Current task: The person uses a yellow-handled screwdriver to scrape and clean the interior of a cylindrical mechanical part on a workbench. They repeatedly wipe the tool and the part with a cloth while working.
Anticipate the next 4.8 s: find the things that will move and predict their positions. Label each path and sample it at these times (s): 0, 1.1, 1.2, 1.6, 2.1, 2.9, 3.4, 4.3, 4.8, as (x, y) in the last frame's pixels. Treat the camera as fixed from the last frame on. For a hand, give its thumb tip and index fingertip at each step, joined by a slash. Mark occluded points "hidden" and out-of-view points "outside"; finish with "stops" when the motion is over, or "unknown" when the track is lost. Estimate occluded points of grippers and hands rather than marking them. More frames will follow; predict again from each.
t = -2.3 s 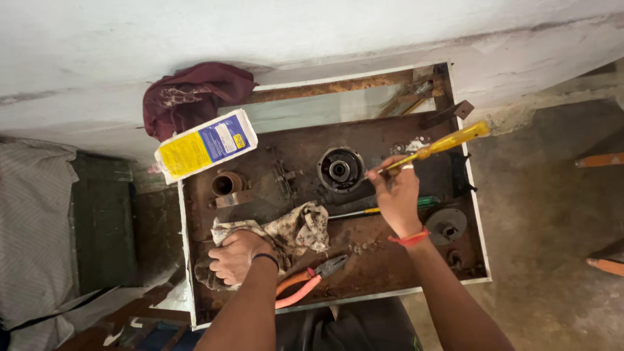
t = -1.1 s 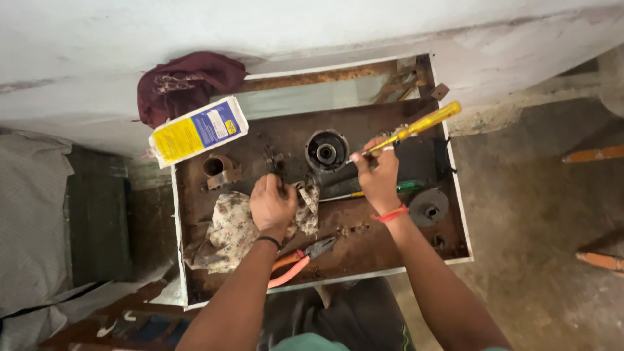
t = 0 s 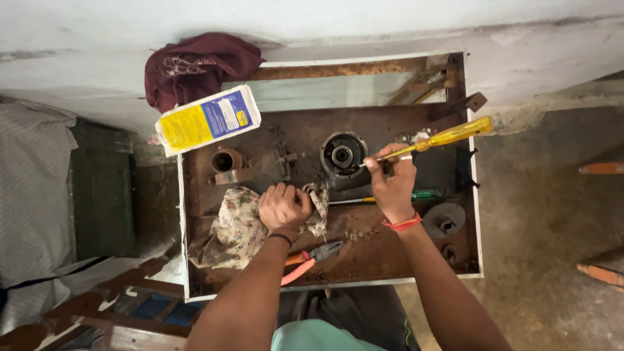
yellow-handled screwdriver: (423, 145) (418, 150) (420, 147) (415, 150) (416, 153) (425, 145) (423, 142) (419, 123) (425, 133)

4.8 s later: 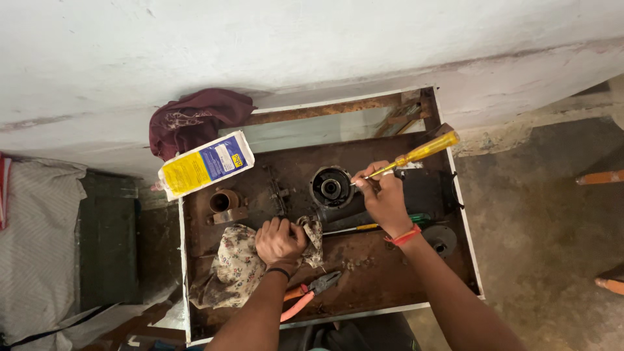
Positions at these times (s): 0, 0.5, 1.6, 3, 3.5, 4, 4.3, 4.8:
yellow-handled screwdriver: (402, 161) (402, 163) (407, 174) (395, 187) (397, 184) (398, 184) (401, 186) (406, 188)
right hand: (359, 180)/(368, 174) (356, 182)/(366, 177) (358, 194)/(368, 188) (354, 195)/(365, 190) (352, 195)/(362, 190) (353, 196)/(363, 192) (355, 197)/(365, 193) (357, 195)/(369, 192)

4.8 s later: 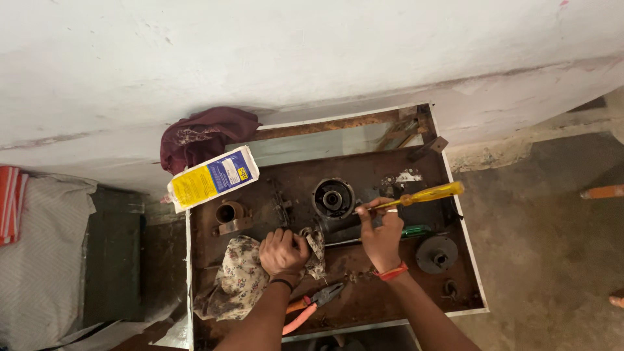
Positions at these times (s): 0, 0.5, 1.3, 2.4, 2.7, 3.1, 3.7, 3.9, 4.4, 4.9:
yellow-handled screwdriver: (407, 200) (407, 195) (402, 191) (406, 189) (407, 187) (410, 184) (401, 182) (402, 170) (404, 164) (407, 180)
right hand: (359, 207)/(370, 204) (359, 206)/(369, 203) (357, 210)/(366, 205) (357, 206)/(367, 204) (360, 202)/(370, 200) (362, 200)/(372, 197) (359, 199)/(368, 194) stops

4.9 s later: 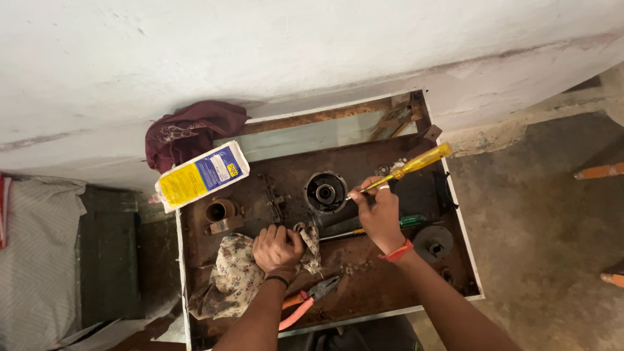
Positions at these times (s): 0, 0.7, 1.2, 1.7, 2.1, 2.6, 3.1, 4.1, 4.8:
yellow-handled screwdriver: (398, 174) (392, 192) (395, 197) (384, 205) (353, 280) (349, 313) stops
stained floral cloth: (245, 271) (246, 271) (246, 271) (246, 274) (248, 272) (247, 275) (297, 263) (283, 256) (285, 260)
left hand: (287, 229)/(285, 238) (288, 230)/(286, 239) (288, 231)/(286, 240) (287, 231)/(286, 239) (289, 231)/(287, 240) (290, 231)/(287, 240) (254, 251)/(257, 260) (254, 238)/(250, 243) (260, 238)/(255, 241)
right hand: (352, 187)/(363, 181) (351, 196)/(361, 193) (356, 199)/(367, 198) (346, 219)/(354, 215) (375, 284)/(372, 279) (310, 264)/(318, 259) (388, 213)/(391, 221) (337, 219)/(333, 210) (334, 238)/(328, 230)

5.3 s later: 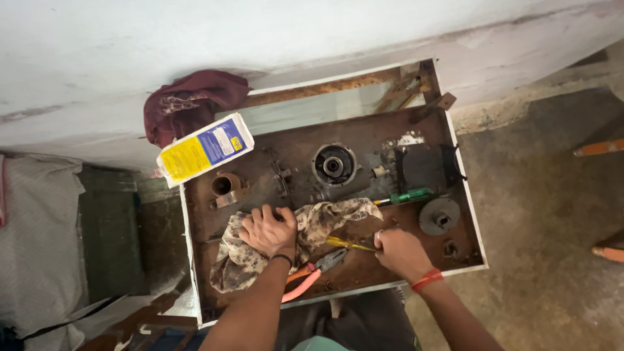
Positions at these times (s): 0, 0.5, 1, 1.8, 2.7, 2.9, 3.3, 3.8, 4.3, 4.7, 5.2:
yellow-handled screwdriver: (351, 245) (370, 260) (429, 150) (424, 139) (401, 118) (397, 126) (400, 135) (405, 137) (403, 137) (402, 126) (395, 120)
right hand: (378, 253)/(380, 245) (413, 247)/(410, 247) (377, 179)/(372, 177) (365, 165)/(372, 162) (357, 162)/(367, 160) (356, 167)/(364, 165) (352, 172)/(360, 171) (352, 169)/(362, 168) (355, 164)/(363, 164) stops

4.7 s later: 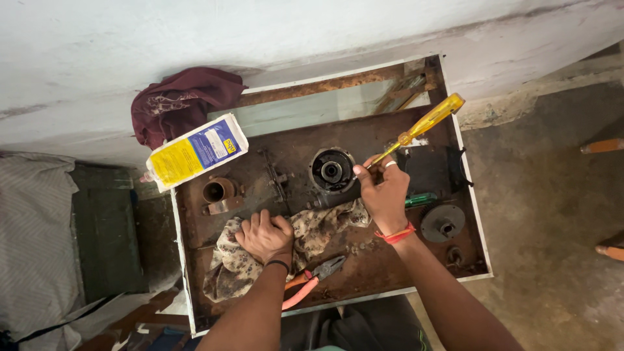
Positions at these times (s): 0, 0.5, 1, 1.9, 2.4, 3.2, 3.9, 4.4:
yellow-handled screwdriver: (406, 139) (400, 133) (401, 134) (387, 109) (384, 115) (382, 124) (384, 124) (377, 123)
right hand: (359, 166)/(366, 165) (355, 164)/(363, 165) (352, 165)/(360, 165) (354, 157)/(361, 154) (354, 159)/(362, 157) (351, 166)/(359, 163) stops

